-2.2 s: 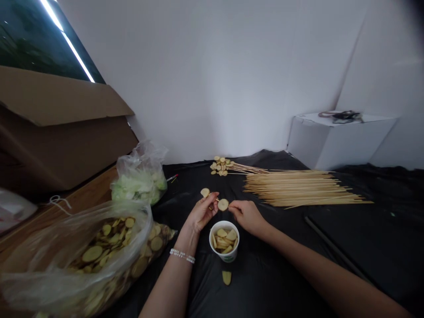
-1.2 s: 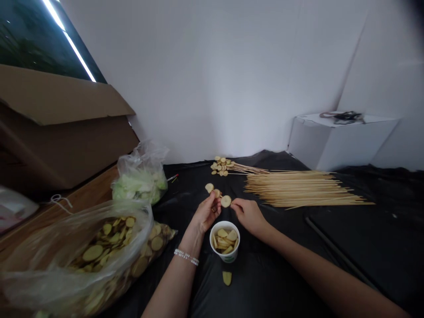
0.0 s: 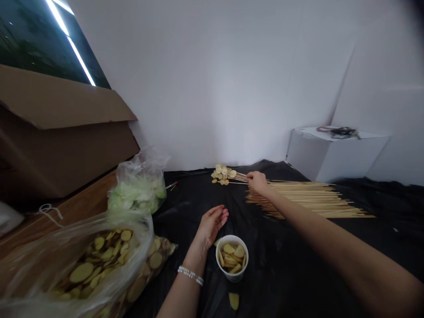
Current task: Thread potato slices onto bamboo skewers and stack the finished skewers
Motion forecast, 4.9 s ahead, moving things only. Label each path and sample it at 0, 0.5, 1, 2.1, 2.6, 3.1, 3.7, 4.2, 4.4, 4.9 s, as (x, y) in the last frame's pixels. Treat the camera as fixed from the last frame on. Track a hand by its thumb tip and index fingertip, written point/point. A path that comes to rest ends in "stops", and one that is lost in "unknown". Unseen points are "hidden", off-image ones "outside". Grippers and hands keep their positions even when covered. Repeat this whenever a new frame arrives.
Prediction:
bamboo skewer: hidden hidden hidden (288, 195) (262, 210) (265, 213) (266, 215) (265, 215) (262, 216) (262, 216)
small potato slice: hidden hidden hidden hidden hidden hidden (235, 238) (220, 205) stops
left hand: (223, 209)/(223, 207) (223, 209)/(224, 207) (224, 209)/(225, 207) (225, 210)/(226, 208) (229, 218)/(227, 222) (238, 260)/(241, 246) (242, 242)/(241, 239) (221, 205)/(220, 200) (220, 205)/(219, 199) (220, 205)/(216, 204)
right hand: (248, 179)/(245, 179) (242, 173)/(240, 174) (260, 177)/(257, 177) (277, 197)/(273, 197) (248, 205)/(244, 204) (250, 207)/(247, 207) (249, 208)/(246, 208) (248, 207)/(244, 205) (246, 212)/(239, 207) (246, 212)/(239, 207)

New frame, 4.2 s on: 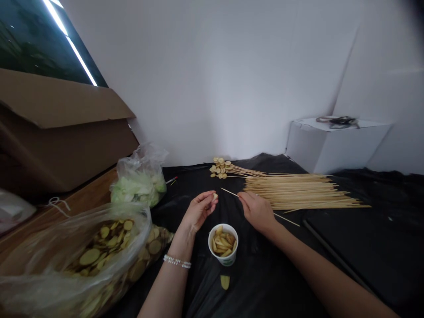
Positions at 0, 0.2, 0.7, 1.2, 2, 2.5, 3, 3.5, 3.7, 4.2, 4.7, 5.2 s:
bamboo skewer: (258, 206) (255, 207) (254, 207) (254, 207) (254, 209) (254, 209) (255, 211) (255, 212) (255, 213) (256, 211) (254, 213) (254, 213)
right hand: (241, 198)/(238, 197) (238, 203)/(233, 199) (239, 203)/(232, 198) (238, 203)/(233, 199) (237, 206)/(231, 201) (237, 205)/(231, 201) (238, 208)/(232, 203) (238, 208)/(232, 205) (238, 209)/(232, 207) (238, 203)/(234, 201) (236, 207)/(231, 205) (236, 208)/(231, 205)

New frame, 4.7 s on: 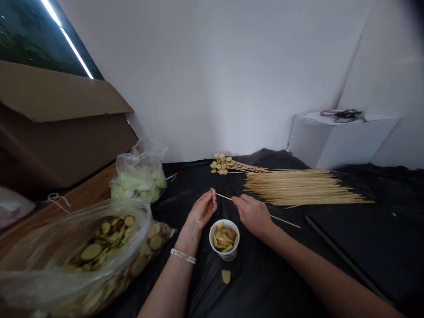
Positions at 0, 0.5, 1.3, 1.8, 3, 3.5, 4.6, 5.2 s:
left hand: (213, 193)/(213, 191) (213, 193)/(212, 191) (216, 195)/(215, 193) (218, 195)/(217, 194) stops
right hand: (237, 203)/(232, 201) (237, 204)/(231, 201) (236, 204)/(233, 204) (238, 206)/(237, 209) stops

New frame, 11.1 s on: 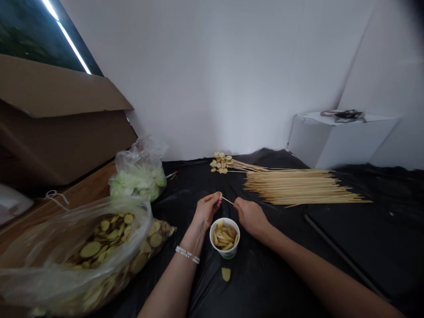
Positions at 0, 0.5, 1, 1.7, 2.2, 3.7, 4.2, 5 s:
left hand: (221, 193)/(220, 194) (219, 190)/(220, 192) (215, 190)/(216, 191) (216, 191)/(218, 191) (217, 191)/(219, 192) (212, 191)/(212, 191) stops

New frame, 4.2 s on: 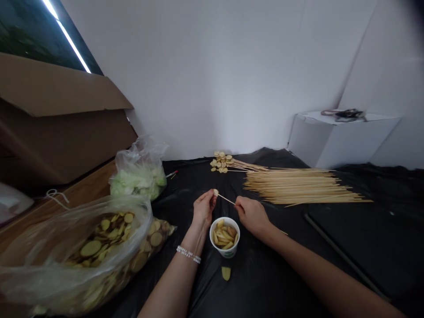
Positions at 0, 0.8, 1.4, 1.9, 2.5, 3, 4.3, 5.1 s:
right hand: (238, 206)/(237, 209) (236, 206)/(236, 212) (233, 208)/(233, 214) (234, 208)/(234, 213) (233, 209)/(232, 216) (232, 208)/(230, 215) (236, 206)/(236, 210) (233, 206)/(232, 212)

